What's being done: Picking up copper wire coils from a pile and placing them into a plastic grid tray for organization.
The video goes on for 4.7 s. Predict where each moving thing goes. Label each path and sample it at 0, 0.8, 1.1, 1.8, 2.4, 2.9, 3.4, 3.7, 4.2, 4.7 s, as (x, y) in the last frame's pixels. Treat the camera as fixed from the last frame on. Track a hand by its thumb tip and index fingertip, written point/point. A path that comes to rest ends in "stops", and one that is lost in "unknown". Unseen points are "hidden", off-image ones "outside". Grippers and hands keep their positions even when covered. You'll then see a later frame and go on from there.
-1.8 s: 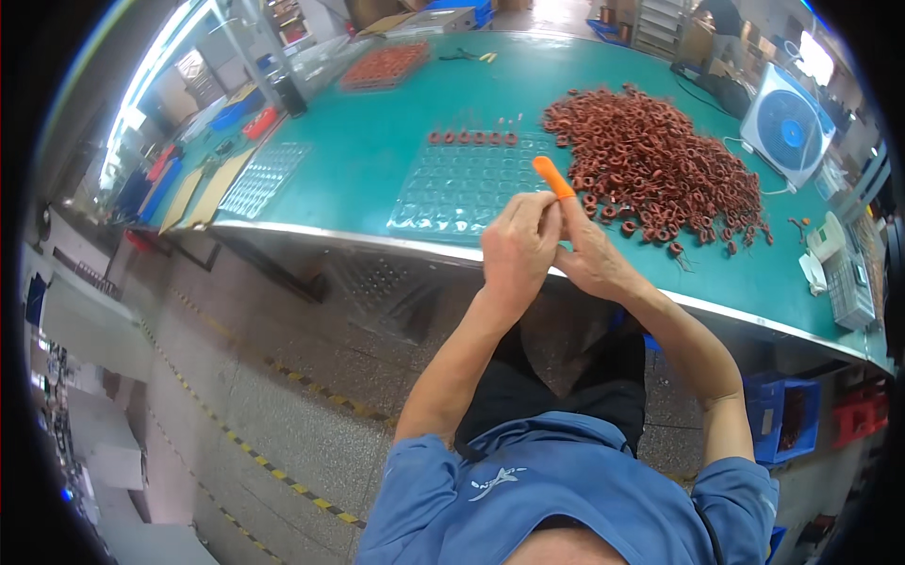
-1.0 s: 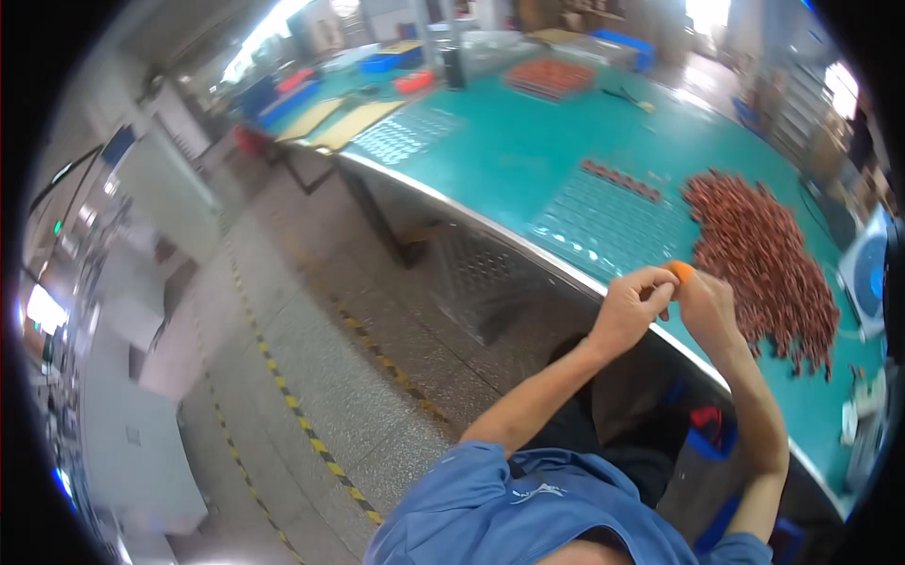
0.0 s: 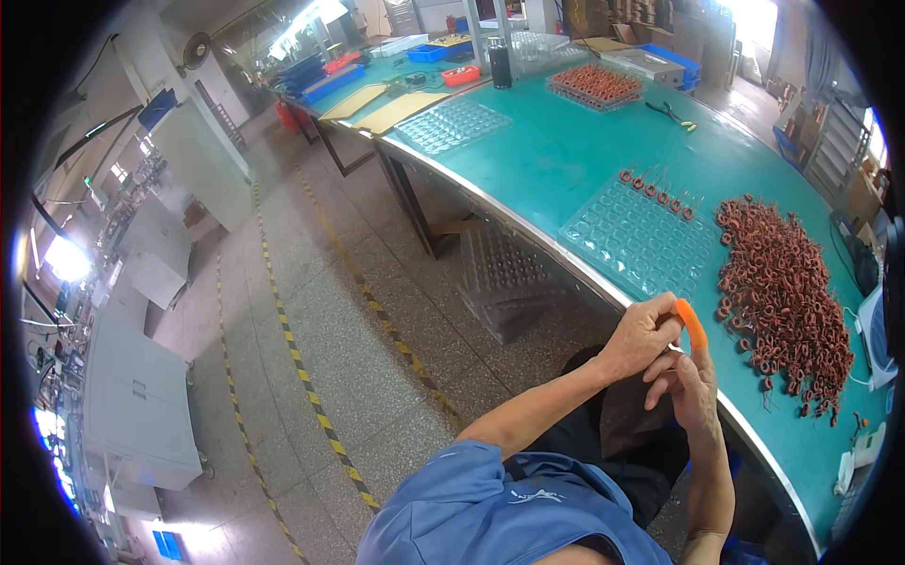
copper wire coil: hidden hidden hidden (714, 333) (698, 334) (706, 355) (702, 380) (704, 382) (708, 371) (700, 393)
left hand: (680, 321)/(682, 325) (674, 358)/(686, 354) (673, 371)/(681, 367) (711, 326)/(716, 334) (694, 311)/(698, 328) (706, 361)/(714, 348) (701, 363)/(699, 379) (702, 380)/(704, 379) (710, 366)/(710, 366) (684, 406)/(697, 390)
right hand: (686, 349)/(681, 311) (712, 338)/(720, 328) (726, 318)/(729, 315) (730, 328)/(736, 316) (717, 334)/(717, 333) (722, 354)/(707, 353) (724, 366)/(718, 361) (726, 374)/(715, 371) (732, 383)/(719, 378) (711, 390)/(697, 396)

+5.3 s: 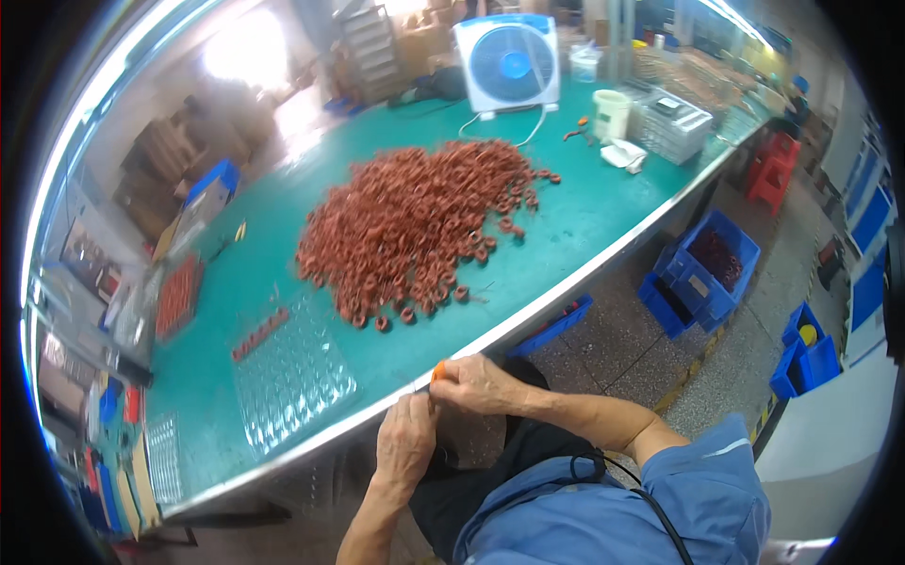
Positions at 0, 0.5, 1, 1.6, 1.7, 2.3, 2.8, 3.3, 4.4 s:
copper wire coil: (429, 390) (426, 388) (420, 397) (358, 374) (320, 331) (295, 299) stops
left hand: (438, 408)/(429, 402) (435, 396)/(422, 383) (415, 403)/(424, 387) (366, 388)/(348, 371) (353, 387)/(337, 376) (390, 437)/(389, 429) (343, 391)/(344, 379) (395, 387)/(380, 368) (394, 395)/(385, 382)
right hand: (437, 381)/(439, 382) (434, 366)/(439, 378) (418, 390)/(410, 371) (353, 355)/(353, 349) (319, 316)/(321, 313) (293, 286)/(284, 272) (486, 133)/(485, 131) (573, 110)/(588, 104) (567, 100)/(566, 91)

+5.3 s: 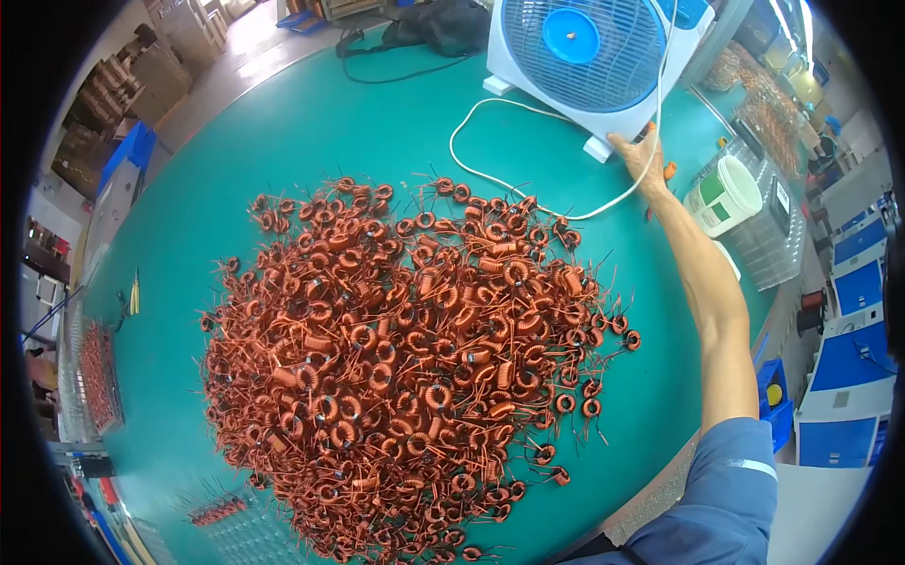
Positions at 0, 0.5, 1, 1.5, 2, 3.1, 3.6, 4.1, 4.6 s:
blue and white box fan: (587, 49) (581, 117) (692, 217) stops
copper wire coil: hidden hidden hidden hidden hidden hidden hidden (419, 467) (399, 523)
left hand: outside outside outside outside (509, 540)/(509, 533) (476, 528)/(474, 510) outside outside outside/(373, 542)
right hand: (609, 134)/(633, 121) (617, 138)/(641, 125) (681, 162)/(679, 159) (773, 380)/(762, 363) (725, 477)/(716, 467) (521, 404)/(521, 391) (402, 428)/(395, 390) (409, 471)/(405, 428) (399, 536)/(383, 492)

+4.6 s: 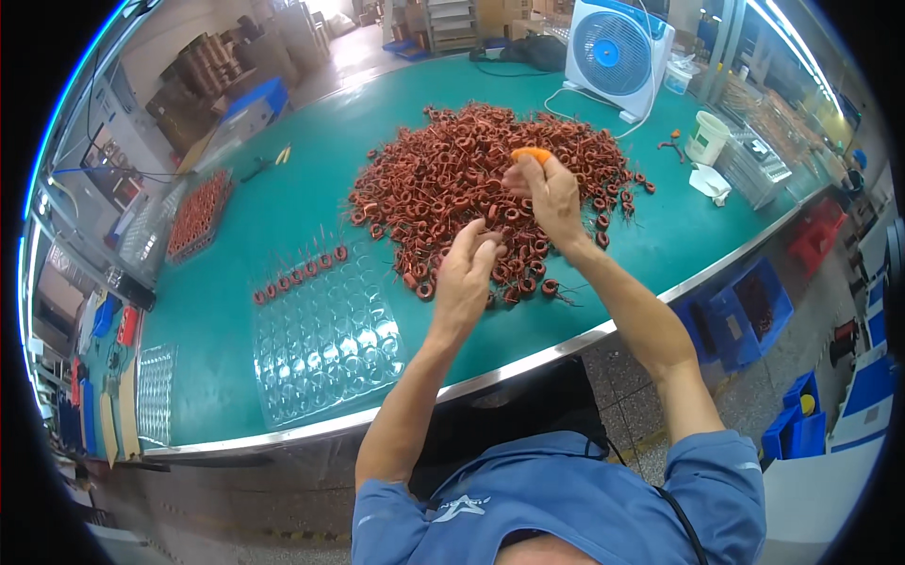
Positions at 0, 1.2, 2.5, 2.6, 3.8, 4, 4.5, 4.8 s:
copper wire coil: (515, 189) (466, 272) (465, 277) (455, 288) (497, 324) (457, 303) (449, 326) (446, 314)
left hand: (487, 240)/(485, 220) (463, 279)/(468, 271) (465, 285)/(463, 266) (455, 297)/(451, 277) (478, 314)/(485, 318) (426, 310)/(430, 299) (450, 343)/(449, 319) (450, 328)/(436, 308)
right hand: (525, 155)/(515, 157) (466, 257)/(462, 258) (484, 266)/(476, 273) (481, 259)/(474, 280) (528, 265)/(512, 272) (490, 263)/(474, 265) (455, 303)/(457, 324) (455, 310)/(468, 305)

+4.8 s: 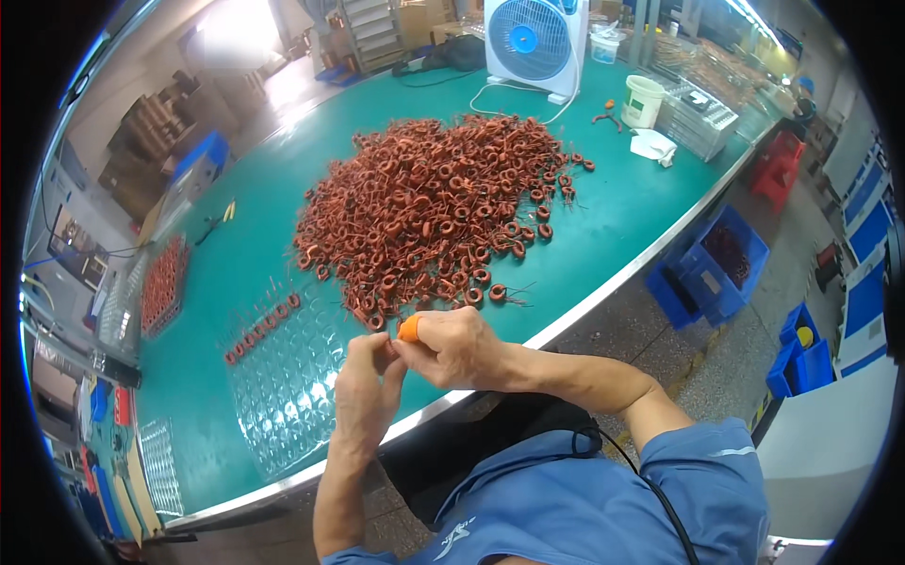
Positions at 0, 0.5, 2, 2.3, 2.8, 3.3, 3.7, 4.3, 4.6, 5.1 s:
copper wire coil: (392, 347) (391, 350) (308, 288) (293, 294) stops
copper wire coil: hidden hidden hidden hidden (336, 280) (355, 275) (351, 287) (359, 297) (357, 301) (357, 287)
left hand: (404, 358)/(385, 342) (388, 347)/(389, 325) (393, 387)/(353, 363) (389, 386)/(351, 366) (332, 361)/(319, 343) (346, 277)/(351, 273) (357, 282)/(359, 280) (343, 293)/(364, 284) (345, 285)/(358, 279) (341, 271)/(362, 274)
right hand: (399, 342)/(412, 334) (399, 334)/(393, 306) (304, 271)/(301, 261) (343, 309)/(334, 292) (333, 266)/(331, 259) (357, 251)/(354, 245) (353, 266)/(351, 264) (356, 281)/(357, 272) (357, 295)/(358, 286) (366, 277)/(369, 275)

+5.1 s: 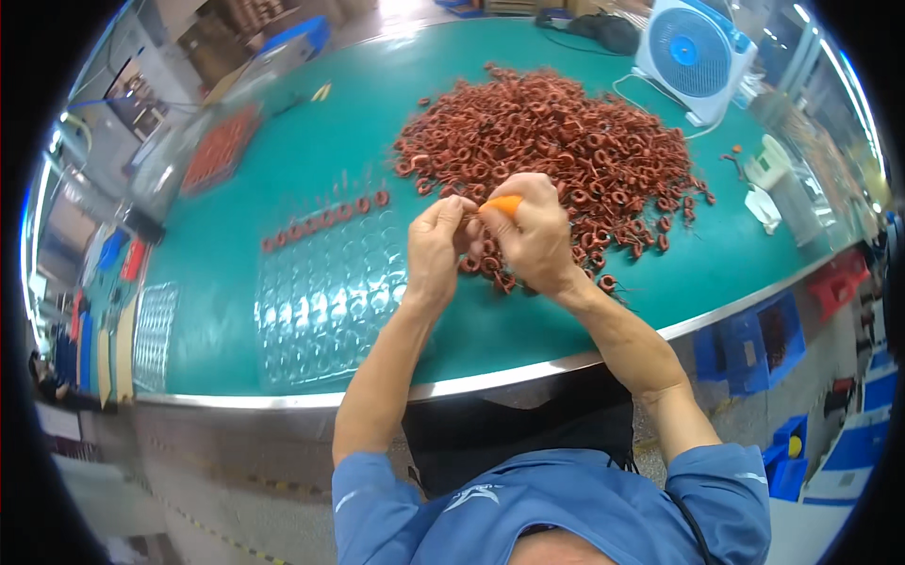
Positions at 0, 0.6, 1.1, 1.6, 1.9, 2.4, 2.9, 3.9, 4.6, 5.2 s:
copper wire coil: (471, 225) (469, 218) (480, 217) (499, 212) (513, 199) (485, 219) (482, 224) (491, 223) (491, 213) (499, 221)
left hand: (457, 200)/(477, 211) (458, 213)/(460, 193) (476, 217)/(478, 200) (482, 211)/(494, 223) (495, 204)/(497, 205) (485, 219)/(484, 208) (495, 233)/(475, 215) (478, 218)/(491, 222) (473, 212)/(483, 207) (496, 225)/(501, 220)
right hand: (488, 218)/(493, 217) (487, 197)/(480, 209) (502, 192)/(489, 212) (502, 189)/(501, 205) (525, 187)/(517, 189) (499, 198)/(495, 214) (493, 212)/(495, 219) (488, 210)/(489, 201) (516, 179)/(503, 179) (500, 200)/(502, 193)

